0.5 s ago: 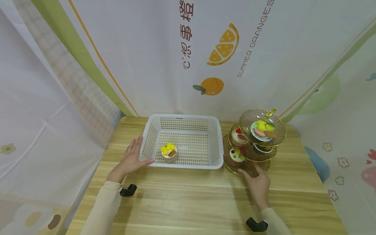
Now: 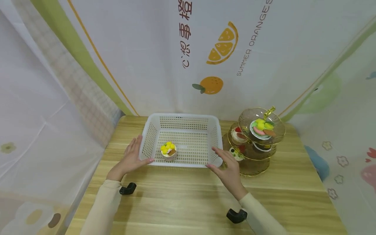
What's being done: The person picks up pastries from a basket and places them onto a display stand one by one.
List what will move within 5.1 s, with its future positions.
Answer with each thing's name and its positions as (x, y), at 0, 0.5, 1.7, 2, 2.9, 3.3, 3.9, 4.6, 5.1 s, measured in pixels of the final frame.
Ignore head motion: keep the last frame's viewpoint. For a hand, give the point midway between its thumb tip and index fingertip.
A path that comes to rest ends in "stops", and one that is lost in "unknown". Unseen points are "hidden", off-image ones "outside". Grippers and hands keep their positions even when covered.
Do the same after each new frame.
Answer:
cupcake with yellow mango topping: (169, 149) (169, 149) (168, 150) (168, 150) (172, 140) (183, 134) (210, 150) (250, 171) (264, 172)
right hand: (207, 157) (171, 142) (167, 150) (167, 150) (171, 141) (182, 136) (211, 153) (250, 174) (267, 175)

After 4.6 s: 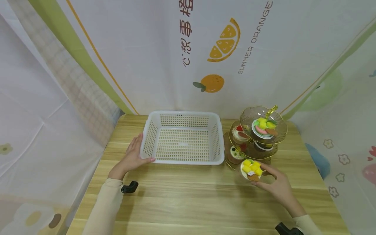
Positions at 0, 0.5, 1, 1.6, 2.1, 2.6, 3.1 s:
cupcake with yellow mango topping: (251, 170) (266, 171) (266, 164) (263, 158) (262, 155) stops
right hand: (252, 173) (269, 174) (268, 165) (263, 159) (259, 159) stops

